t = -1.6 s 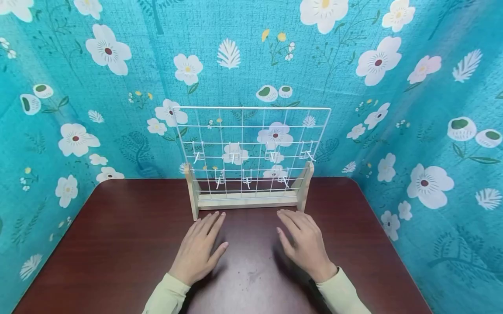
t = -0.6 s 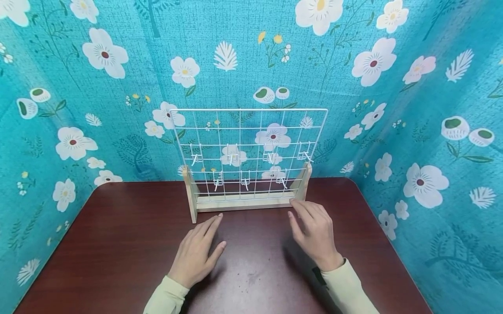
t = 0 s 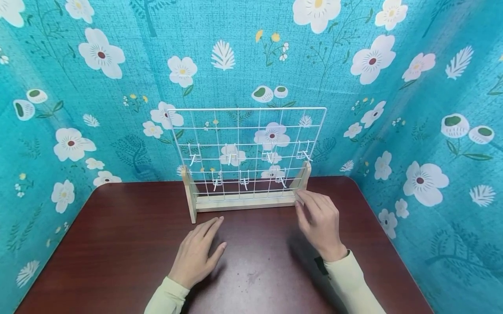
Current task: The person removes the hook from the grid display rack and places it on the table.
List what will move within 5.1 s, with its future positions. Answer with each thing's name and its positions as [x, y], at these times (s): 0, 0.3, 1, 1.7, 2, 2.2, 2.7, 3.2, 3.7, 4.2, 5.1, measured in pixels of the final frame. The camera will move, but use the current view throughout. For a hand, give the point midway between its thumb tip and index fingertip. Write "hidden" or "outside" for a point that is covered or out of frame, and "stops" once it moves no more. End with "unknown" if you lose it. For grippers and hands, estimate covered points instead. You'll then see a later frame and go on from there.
left hand: [228, 230] [224, 227] [215, 219] [207, 213] [202, 210] [200, 209] [192, 205] [189, 199] [186, 197] [185, 190] [184, 182]
right hand: [301, 196] [304, 190] [311, 178] [314, 172] [315, 169] [315, 169] [316, 167] [316, 165] [317, 163] stops

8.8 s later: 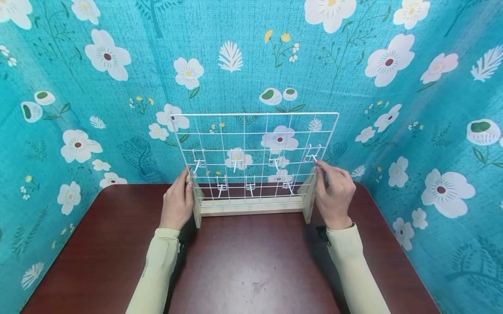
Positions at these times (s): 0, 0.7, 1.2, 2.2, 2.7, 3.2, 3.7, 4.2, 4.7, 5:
white wire hook: [313, 157] [312, 158] [310, 160] [305, 168] [300, 172] [293, 176] [287, 180] [282, 185] [275, 190] [269, 195]
right hand: [321, 163] [323, 164] [322, 168] [317, 175] [311, 179] [306, 184] [300, 186] [292, 191] [285, 195] [279, 201]

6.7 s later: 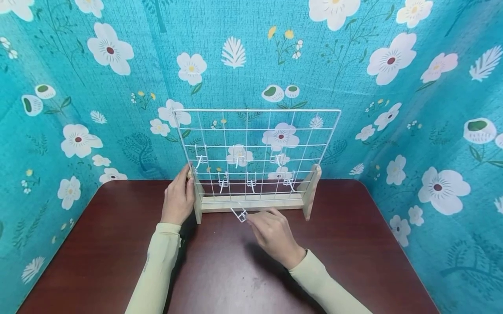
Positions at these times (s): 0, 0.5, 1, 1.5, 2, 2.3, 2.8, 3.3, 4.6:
white wire hook: [240, 215] [233, 219] [227, 220] [217, 222] [213, 228] [212, 228] [208, 229] stops
right hand: [250, 220] [243, 224] [238, 222] [229, 222] [222, 226] [221, 225] [214, 223] [212, 221] [215, 219]

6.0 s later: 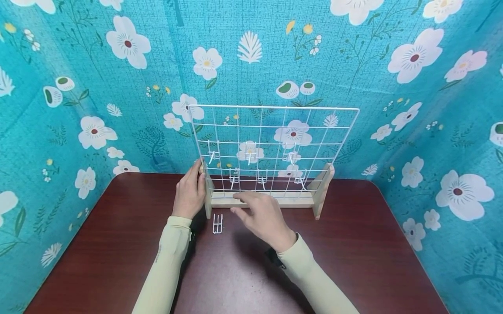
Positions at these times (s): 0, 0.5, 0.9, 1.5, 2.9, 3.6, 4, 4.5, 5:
right hand: [235, 203] [245, 196] [256, 188] [267, 182] [293, 173] [299, 165] stops

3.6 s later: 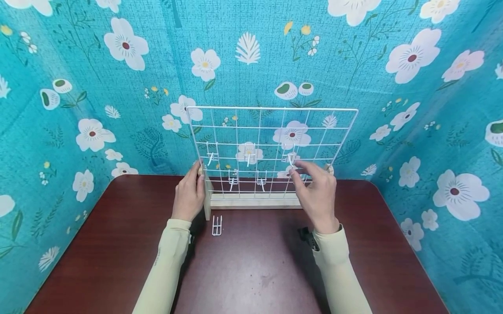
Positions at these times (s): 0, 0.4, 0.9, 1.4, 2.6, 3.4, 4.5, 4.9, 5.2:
white wire hook: [289, 157] [289, 157] [289, 157] [289, 157] [289, 155] [282, 160] [264, 174] [258, 180] [252, 187]
right hand: [298, 165] [297, 163] [295, 163] [294, 164] [296, 160] [291, 166] [271, 180] [265, 186] [261, 193]

